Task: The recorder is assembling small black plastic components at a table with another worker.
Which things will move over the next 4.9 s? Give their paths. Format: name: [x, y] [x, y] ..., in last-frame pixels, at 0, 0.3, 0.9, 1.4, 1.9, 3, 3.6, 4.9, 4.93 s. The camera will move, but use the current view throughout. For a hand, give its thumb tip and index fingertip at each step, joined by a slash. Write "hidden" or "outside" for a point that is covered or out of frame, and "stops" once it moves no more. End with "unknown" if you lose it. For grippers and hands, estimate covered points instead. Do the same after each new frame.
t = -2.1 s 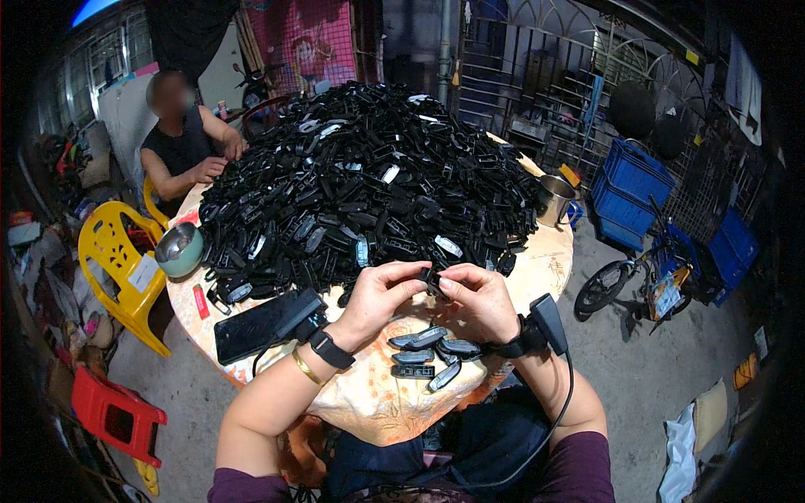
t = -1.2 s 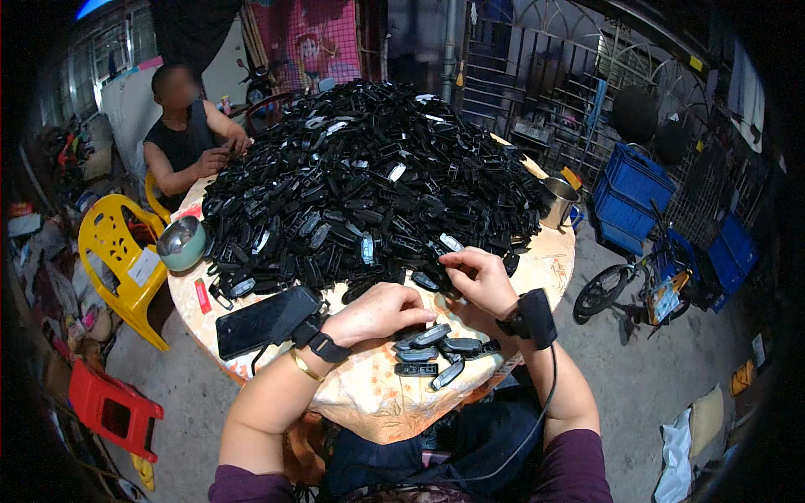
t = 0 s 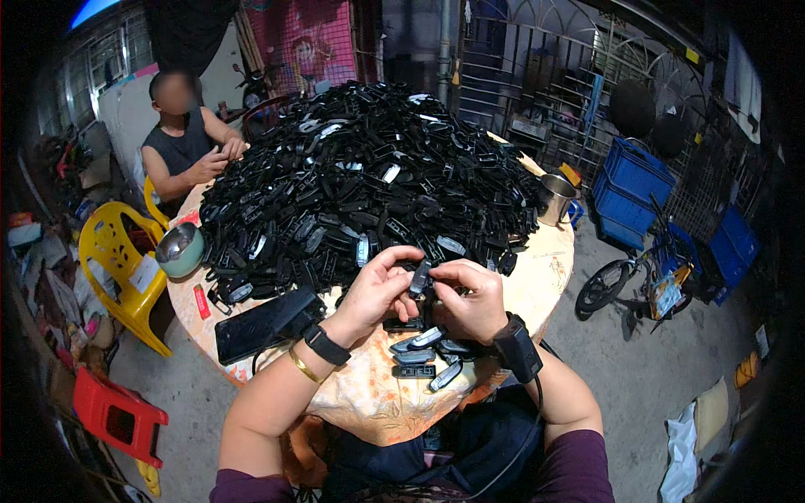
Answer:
black oval plastic shell: [420, 279] [434, 278] [431, 276] [425, 273] [420, 282] [400, 334] stops
black plastic shell: hidden hidden hidden hidden hidden [422, 276] [422, 273] [433, 313] [433, 313]
left hand: [412, 274]/[419, 253] [419, 283]/[432, 257] [426, 287]/[427, 270] [415, 271]/[423, 257] [414, 274]/[423, 260] [415, 278]/[419, 260] [416, 282]/[418, 260] [418, 290]/[410, 289] [408, 286]/[397, 285]
right hand: [438, 283]/[436, 271] [451, 276]/[442, 266] [445, 279]/[445, 262] [431, 284]/[439, 260] [426, 300]/[424, 283] [433, 289]/[433, 270] [433, 287]/[437, 268] [431, 251]/[439, 237] [427, 253]/[435, 236]

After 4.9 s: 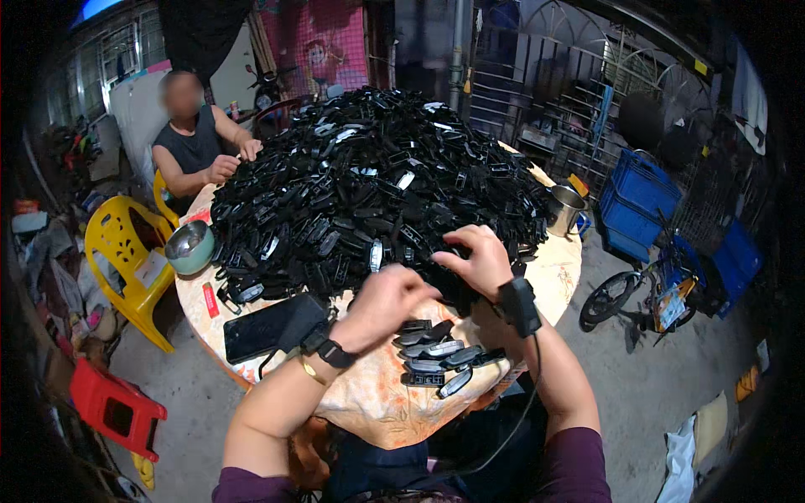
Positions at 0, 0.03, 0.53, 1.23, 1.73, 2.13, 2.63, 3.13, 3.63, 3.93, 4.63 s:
black plastic shell: hidden hidden [462, 244] [425, 267] [429, 268] [428, 272] [426, 272] [434, 332] stops
left hand: [430, 292]/[422, 291] [420, 288]/[410, 286] [406, 286]/[402, 274] [418, 272]/[429, 256] [420, 272]/[423, 252] [413, 267]/[425, 252] [420, 270]/[426, 251] [424, 287]/[430, 274] [439, 305]/[447, 282] [441, 304]/[448, 286] [438, 302]/[438, 287]
right hand: [444, 254]/[452, 240] [439, 256]/[448, 239] [449, 251]/[451, 227] [440, 276]/[438, 255] [435, 278]/[439, 257] [425, 289]/[425, 274] [456, 268]/[447, 260] [469, 249]/[473, 240] [470, 243]/[470, 240] [465, 240]/[470, 229] [479, 270]/[480, 254]

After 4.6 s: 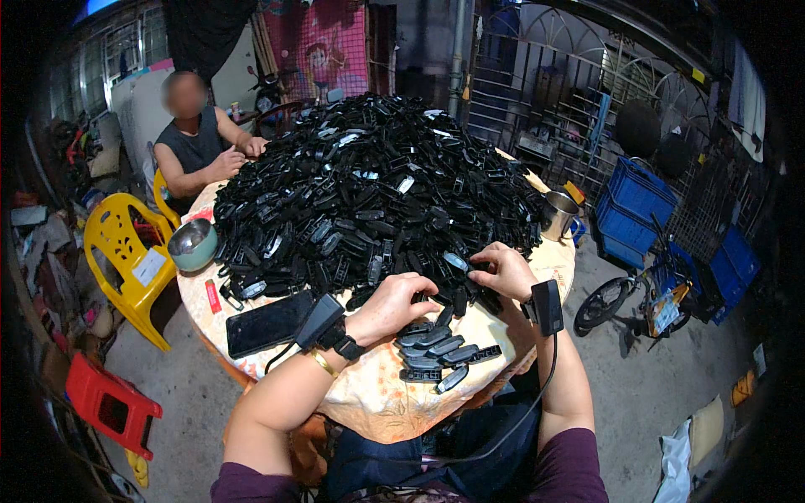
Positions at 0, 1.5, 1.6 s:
glossy oval plastic shell: [457, 262] [428, 283] [428, 284]
left hand: [434, 305]/[434, 291] [416, 278]/[427, 265] [416, 280]/[427, 266]
right hand: [474, 275]/[475, 260] [422, 299]/[425, 288] [422, 301]/[425, 290]

